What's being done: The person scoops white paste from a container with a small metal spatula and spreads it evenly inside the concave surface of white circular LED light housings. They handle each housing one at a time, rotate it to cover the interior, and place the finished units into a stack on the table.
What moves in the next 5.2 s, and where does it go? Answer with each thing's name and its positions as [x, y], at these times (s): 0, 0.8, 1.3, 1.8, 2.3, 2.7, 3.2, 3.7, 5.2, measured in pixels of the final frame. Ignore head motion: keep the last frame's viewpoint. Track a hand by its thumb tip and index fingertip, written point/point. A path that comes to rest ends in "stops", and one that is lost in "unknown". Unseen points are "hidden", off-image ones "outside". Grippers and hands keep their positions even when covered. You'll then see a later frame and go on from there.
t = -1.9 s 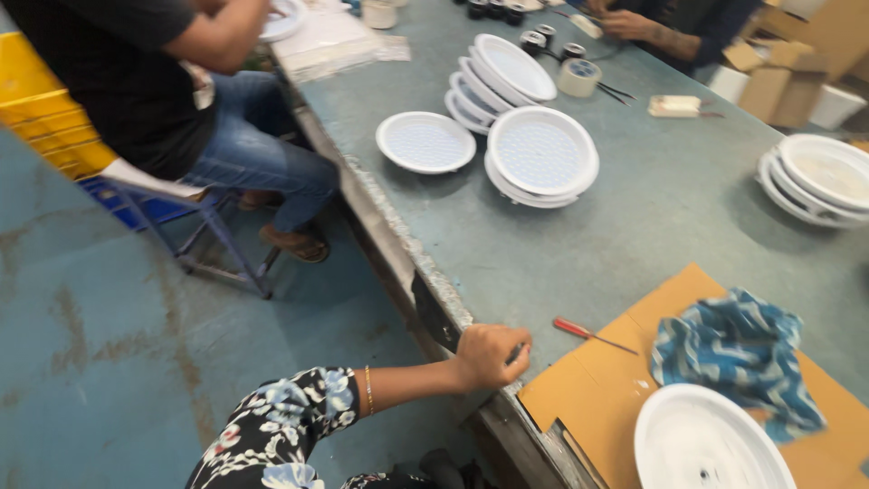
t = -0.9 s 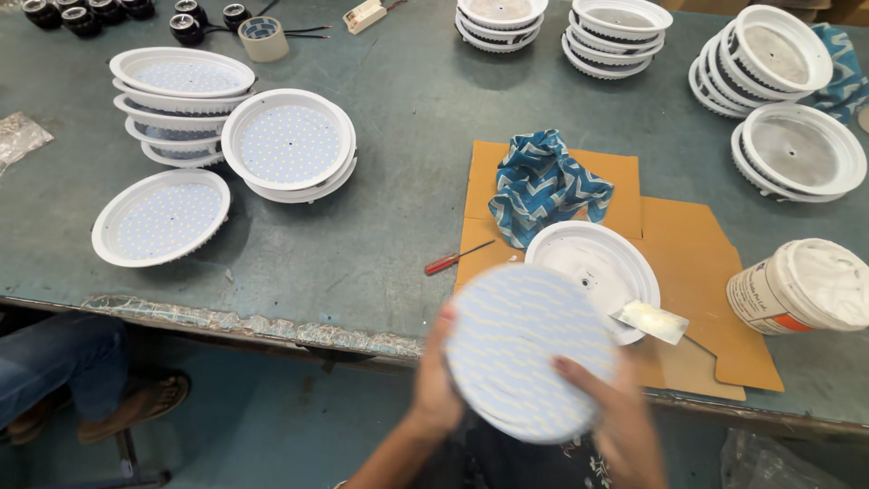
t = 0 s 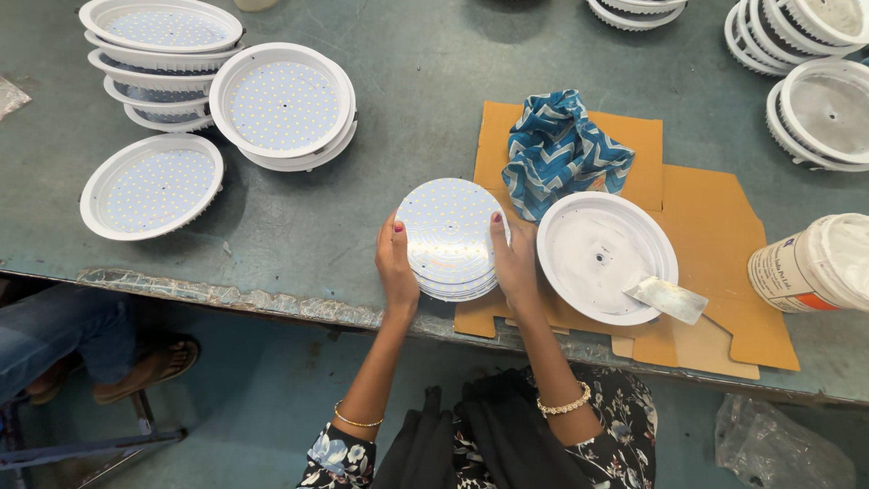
stack of round LED boards: [451, 242] [389, 279] [448, 251] [459, 246] [453, 271] stops
round LED board: [451, 231] [383, 266] [445, 234] [456, 229] [453, 239] [451, 241] [454, 240] [458, 212] [506, 323]
red-handled screwdriver: hidden [486, 190] [501, 217] stops
left hand: [395, 227]/[405, 210] [349, 270]/[330, 249] [414, 233]/[395, 215] [430, 226]/[408, 210] [503, 270]/[456, 195] [504, 272]/[457, 197] [501, 269]/[457, 193] [492, 238]/[444, 160] [455, 303]/[506, 280]
right hand: [498, 218]/[489, 228] [500, 202]/[482, 200] [512, 255]/[508, 245] [511, 260]/[511, 245] [518, 264]/[514, 255] [520, 266]/[515, 260] [520, 273]/[515, 267] [516, 273]/[512, 267] [680, 313]/[697, 306]

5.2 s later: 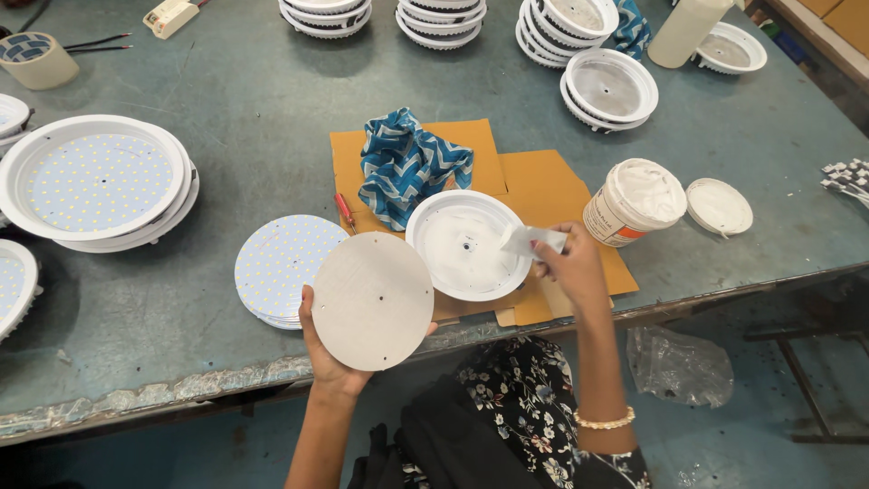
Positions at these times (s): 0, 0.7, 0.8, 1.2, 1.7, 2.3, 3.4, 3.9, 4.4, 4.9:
round LED board: [372, 300] [425, 306] [425, 308] [429, 294] [422, 285] [391, 294] [429, 283] [426, 289] [420, 293] [432, 281]
small metal spatula: [534, 242] [481, 272] [487, 268] [465, 256] [407, 306] [535, 251] [669, 184] [652, 183] [649, 182] [668, 166]
left hand: [303, 293]/[364, 260] [356, 287]/[418, 263] [357, 287]/[419, 266] [370, 286]/[423, 259] [363, 288]/[429, 265] [327, 288]/[370, 254] [376, 270]/[409, 247] [370, 275]/[404, 251] [363, 281]/[400, 257] [374, 265]/[414, 239]
right hand: [534, 245]/[546, 235] [483, 268]/[489, 265] [490, 266]/[496, 263] [486, 274]/[479, 249] [433, 348]/[410, 307] [562, 265]/[547, 247] [682, 180]/[673, 173] [660, 190]/[648, 154] [655, 189]/[630, 163] [669, 163]/[678, 149]

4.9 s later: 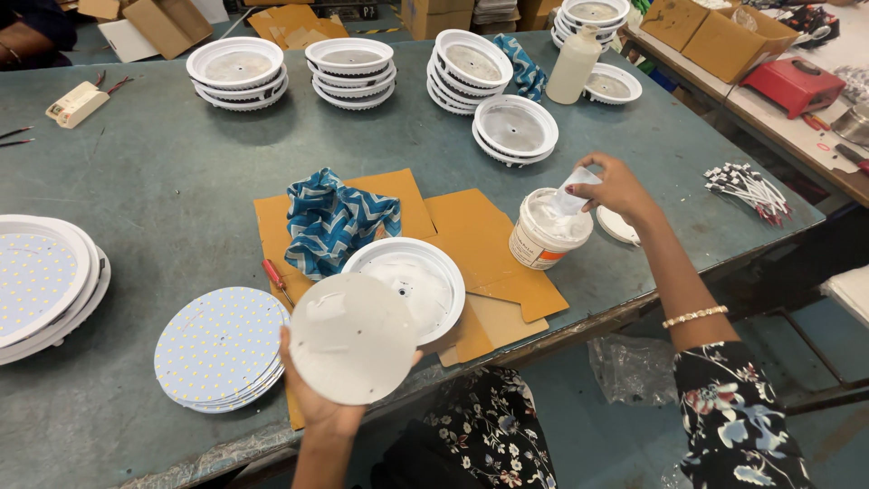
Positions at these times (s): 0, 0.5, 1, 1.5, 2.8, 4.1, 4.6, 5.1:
round LED board: [352, 338] [415, 306] [392, 329] [407, 335] [414, 342] [410, 309] [396, 304] [405, 310]
small metal spatula: [576, 190] [481, 249] [411, 310] [453, 290] [435, 304] [449, 337] [435, 316] [422, 282]
left hand: [281, 332]/[329, 297] [351, 301]/[402, 270] [335, 326]/[376, 292] [369, 345]/[395, 301] [353, 316]/[409, 295] [397, 315]/[400, 265] [367, 317]/[382, 277] [365, 317]/[396, 285]
right hand: [569, 189]/[576, 175] [497, 258]/[489, 240] [434, 352]/[409, 317] [455, 283]/[453, 300] [464, 313]/[437, 296] [440, 344]/[437, 325] [433, 323]/[426, 303] [421, 291]/[407, 272]

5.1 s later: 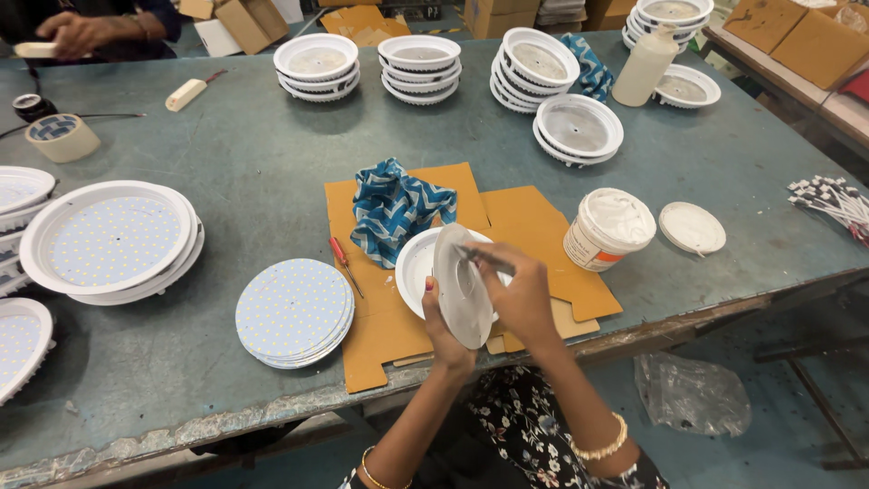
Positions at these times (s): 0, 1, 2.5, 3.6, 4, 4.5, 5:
round LED board: [462, 285] [454, 279] [474, 305] [450, 262] [482, 274] [476, 265] [252, 287]
white round light housing: [437, 272] [437, 272] [437, 272] [437, 272] [437, 272] [488, 254] [240, 284]
small metal spatula: [483, 257] [483, 308] [493, 284] [556, 264] [566, 269] [566, 263] [568, 251]
left hand: [426, 287]/[454, 263] [410, 275]/[445, 251] [416, 277]/[469, 265] [432, 256]/[455, 231] [510, 295]/[494, 252] [442, 291]/[419, 268] [211, 354]/[207, 333]
right hand: [483, 265]/[471, 246] [483, 307]/[467, 291] [513, 288]/[494, 270] [555, 273]/[548, 260] [571, 272]/[565, 264] [572, 266]/[567, 264] [574, 253]/[575, 250]

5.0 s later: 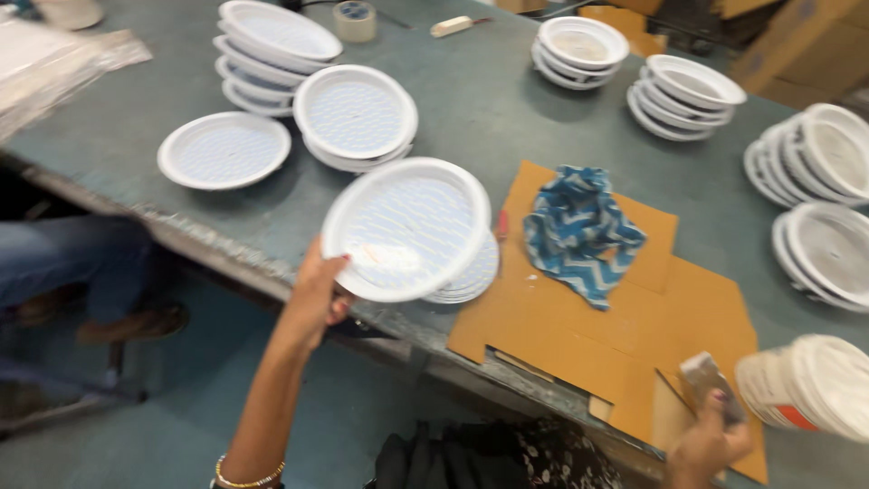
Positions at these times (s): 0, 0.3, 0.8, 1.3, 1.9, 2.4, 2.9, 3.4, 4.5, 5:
round LED board: [406, 231] [296, 214] [251, 189] [220, 162] [269, 151] hidden hidden hidden hidden hidden
white round light housing: [406, 230] [293, 213] [248, 188] [217, 161] [271, 154] hidden hidden hidden hidden hidden
small metal spatula: [709, 386] [704, 377] [692, 364] [696, 371] [688, 386] [721, 401] [742, 406] [732, 410] [704, 402] [687, 393]
white round light housing: [831, 251] [831, 251] [831, 251] [831, 251] [831, 251] [831, 251] [847, 264] [783, 246] [619, 324] [563, 344]
white round light housing: [812, 281] [812, 281] [812, 281] [812, 281] [812, 281] [812, 281] [812, 281] [747, 267] [690, 224] [690, 224]
white housing with LED board: [224, 149] [224, 149] [186, 122] [149, 96] hidden hidden hidden hidden hidden hidden
left hand: [345, 260]/[350, 241] [259, 245]/[253, 236] [217, 221]/[207, 207] [183, 179]/[174, 169] [353, 199]/[352, 185] [743, 289]/[764, 270] outside [802, 286]/[814, 289] [602, 347]/[616, 340] [500, 360]/[529, 328]
right hand: [714, 393]/[718, 390] [711, 380]/[718, 368] [706, 361]/[712, 352] [699, 360]/[704, 353] [694, 392]/[692, 386] [733, 407]/[718, 396] [751, 413]/[738, 397] [741, 418]/[730, 401] [713, 408]/[705, 396] [695, 398]/[687, 384]

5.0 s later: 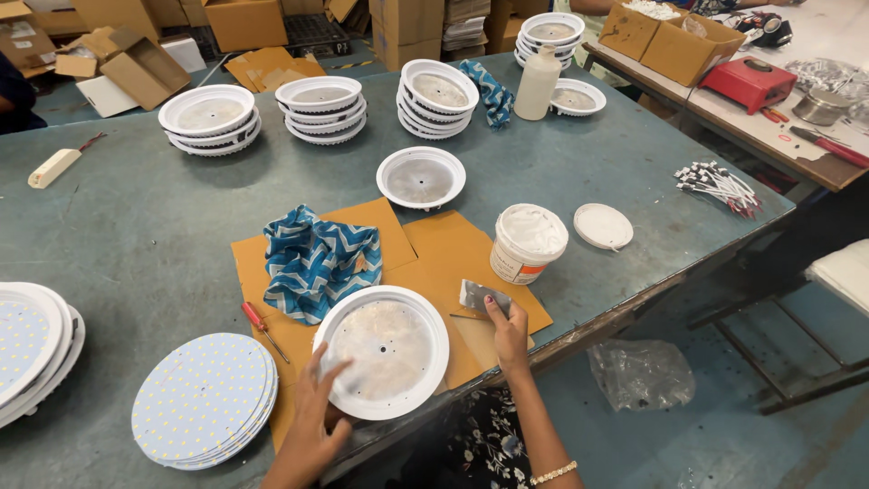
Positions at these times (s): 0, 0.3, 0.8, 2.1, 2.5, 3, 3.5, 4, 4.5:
small metal spatula: [483, 299] [479, 302] [449, 319] [524, 219] [520, 228] [515, 218] [534, 209] [562, 220] [547, 236]
white round light housing: [382, 350] [377, 354] [384, 350] [365, 359] stops
left hand: [347, 413]/[345, 366] [333, 364]/[310, 340] [336, 338]/[349, 328] [300, 342]/[325, 329] stops
right hand: [489, 298]/[480, 293] [484, 303]/[477, 297] [461, 324]/[458, 313] [528, 220]/[519, 215] [517, 236]/[506, 229] [506, 229]/[506, 208] [520, 213]/[523, 191] [551, 211]/[565, 205] [541, 230]/[549, 221]

